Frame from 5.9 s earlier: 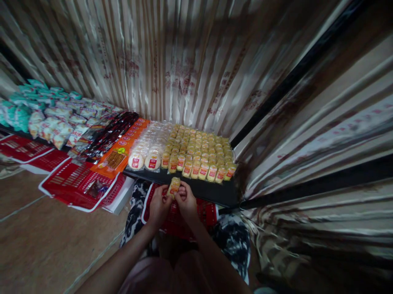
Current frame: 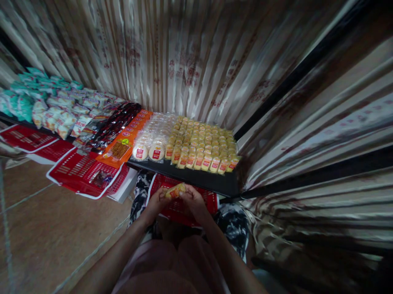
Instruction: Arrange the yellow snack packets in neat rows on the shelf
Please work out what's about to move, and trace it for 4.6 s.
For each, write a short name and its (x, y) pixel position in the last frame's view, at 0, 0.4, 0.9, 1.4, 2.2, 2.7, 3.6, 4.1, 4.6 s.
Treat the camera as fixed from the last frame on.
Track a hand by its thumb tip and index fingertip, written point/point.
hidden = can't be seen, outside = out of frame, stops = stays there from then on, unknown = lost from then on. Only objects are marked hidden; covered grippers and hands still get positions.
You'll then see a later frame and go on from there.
yellow snack packet with red label: (175, 192) (171, 180) (166, 158) (166, 156) stops
left hand: (173, 197)/(171, 193) (171, 186)/(169, 176) (168, 161)/(163, 155) (168, 160)/(163, 153) (170, 158)/(168, 150) (170, 157)/(166, 149) (178, 202)/(180, 204) (191, 210)/(192, 211) unknown
right hand: (180, 193)/(179, 187) (173, 181)/(173, 176) (185, 170)/(182, 163) (185, 171)/(183, 163) (185, 171)/(184, 161) (185, 172)/(184, 161) (190, 199)/(187, 201) unknown

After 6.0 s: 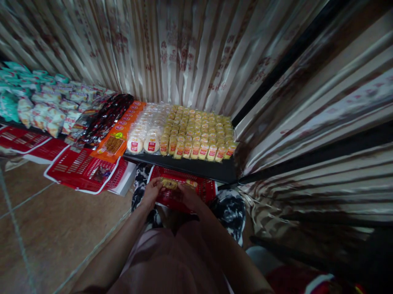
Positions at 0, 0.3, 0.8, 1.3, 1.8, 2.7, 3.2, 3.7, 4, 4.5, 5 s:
yellow snack packet with red label: (170, 185) (169, 185) (171, 185) (173, 184) (168, 179) (172, 150) stops
left hand: (163, 183)/(163, 179) (162, 185)/(162, 181) (164, 188)/(163, 183) (167, 187)/(163, 183) (165, 177)/(160, 167) (171, 153)/(168, 146) (171, 153)/(169, 147) (172, 153)/(170, 147) (171, 153)/(170, 148) (170, 154)/(172, 152) (163, 151)/(165, 144)
right hand: (178, 183)/(173, 185) (179, 181)/(176, 185) (179, 184)/(176, 185) (178, 187)/(177, 177) (169, 186)/(171, 182) (179, 160)/(176, 152) (180, 161)/(176, 153) (179, 162)/(177, 152) (179, 162)/(177, 151) (178, 161)/(175, 149) (178, 160)/(175, 149)

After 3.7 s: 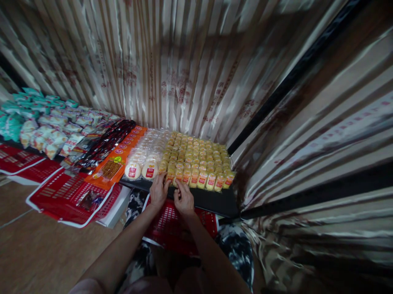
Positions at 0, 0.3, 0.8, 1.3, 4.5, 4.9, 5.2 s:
left hand: (169, 181)/(168, 174) (169, 180)/(167, 175) (167, 181)/(169, 179) (161, 178)/(163, 171) unknown

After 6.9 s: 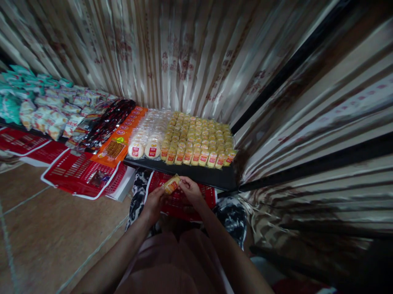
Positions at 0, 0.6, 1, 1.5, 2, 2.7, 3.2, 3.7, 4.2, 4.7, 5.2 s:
yellow snack packet with red label: (171, 156) (171, 156) (171, 156) (171, 156) (171, 156) (171, 156) (171, 156) (171, 156) (173, 151) (173, 153) (200, 141)
yellow snack packet with red label: (172, 185) (176, 180) (178, 173) (205, 172) (231, 165) (229, 161) (229, 164) stops
left hand: (167, 187)/(167, 188) (176, 170)/(172, 179) (182, 173)/(175, 177) (206, 173)/(205, 170) (232, 166)/(233, 164) (232, 166)/(233, 160) unknown
right hand: (178, 182)/(176, 180) (177, 187)/(178, 176) (178, 181)/(181, 177) (208, 179)/(214, 173) (229, 178)/(236, 169) (224, 176)/(229, 167) (222, 181)/(224, 171) unknown

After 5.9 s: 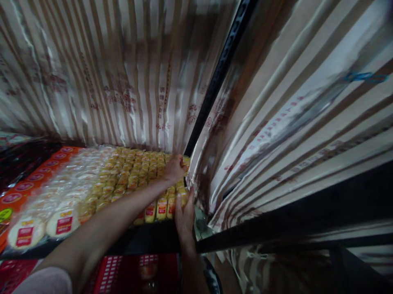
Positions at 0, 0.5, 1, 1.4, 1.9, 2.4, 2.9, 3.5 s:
left hand: (185, 167)/(185, 162) (189, 163)/(188, 159) (186, 169)/(189, 168) (186, 167)/(188, 170) (184, 165)/(187, 167) (185, 164)/(187, 161) (185, 203)/(186, 203) (182, 200)/(185, 200)
right hand: (180, 196)/(191, 186) (178, 195)/(186, 187) (178, 195)/(185, 186) (178, 195)/(185, 187) (178, 195)/(184, 187) (180, 196)/(185, 187) (198, 201)/(189, 189) (196, 198)/(186, 189)

